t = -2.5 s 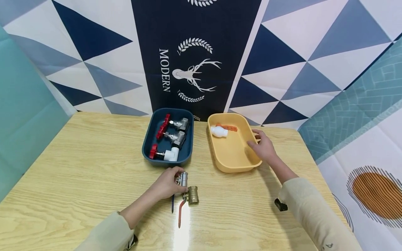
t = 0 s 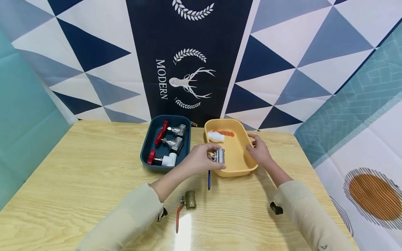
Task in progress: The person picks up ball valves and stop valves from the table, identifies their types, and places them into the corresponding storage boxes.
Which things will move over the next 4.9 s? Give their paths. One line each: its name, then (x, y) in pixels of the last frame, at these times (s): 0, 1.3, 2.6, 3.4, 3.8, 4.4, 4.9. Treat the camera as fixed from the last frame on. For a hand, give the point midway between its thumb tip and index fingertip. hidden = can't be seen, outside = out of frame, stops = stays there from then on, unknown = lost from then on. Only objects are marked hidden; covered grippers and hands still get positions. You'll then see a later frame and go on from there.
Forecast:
silver ball valve with blue lever: (218, 157) (229, 142) (227, 139) (227, 142) (229, 142) (231, 143) (232, 143)
left hand: (230, 158) (241, 143) (238, 140) (237, 143) (240, 144) stops

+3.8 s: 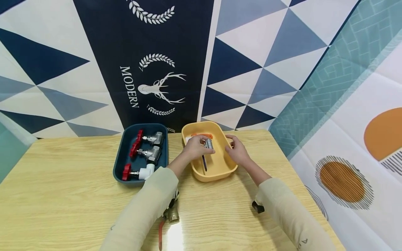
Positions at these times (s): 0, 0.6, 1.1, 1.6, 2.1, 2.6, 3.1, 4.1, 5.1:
left hand: (218, 145) (220, 146) (221, 147) (221, 147) (221, 150) (219, 152) (219, 152) (220, 150) (214, 155)

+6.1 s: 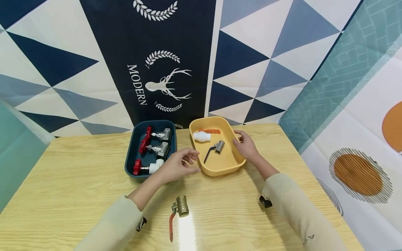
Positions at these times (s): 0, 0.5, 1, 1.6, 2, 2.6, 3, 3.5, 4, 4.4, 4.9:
brass ball valve with red lever: (180, 207) (180, 207) (180, 207) (180, 207) (178, 205) (179, 204) (178, 204) (177, 202) (176, 195) (177, 189) (185, 180)
left hand: (206, 162) (201, 170) (194, 180) (189, 194) (191, 199) (191, 205) (190, 204) (189, 201) (188, 196) (189, 189) (196, 180)

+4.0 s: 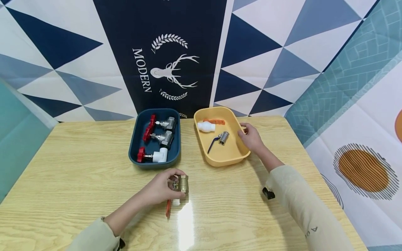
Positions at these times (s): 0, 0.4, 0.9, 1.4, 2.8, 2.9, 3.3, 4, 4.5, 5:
brass ball valve with red lever: (181, 185) (182, 180) (190, 171) (200, 160) (221, 142) (222, 142) (226, 136) (226, 136) (228, 139) (231, 141)
left hand: (192, 186) (193, 180) (201, 171) (213, 160) (231, 144) (232, 143) (236, 137) (237, 137) (238, 141) (241, 143)

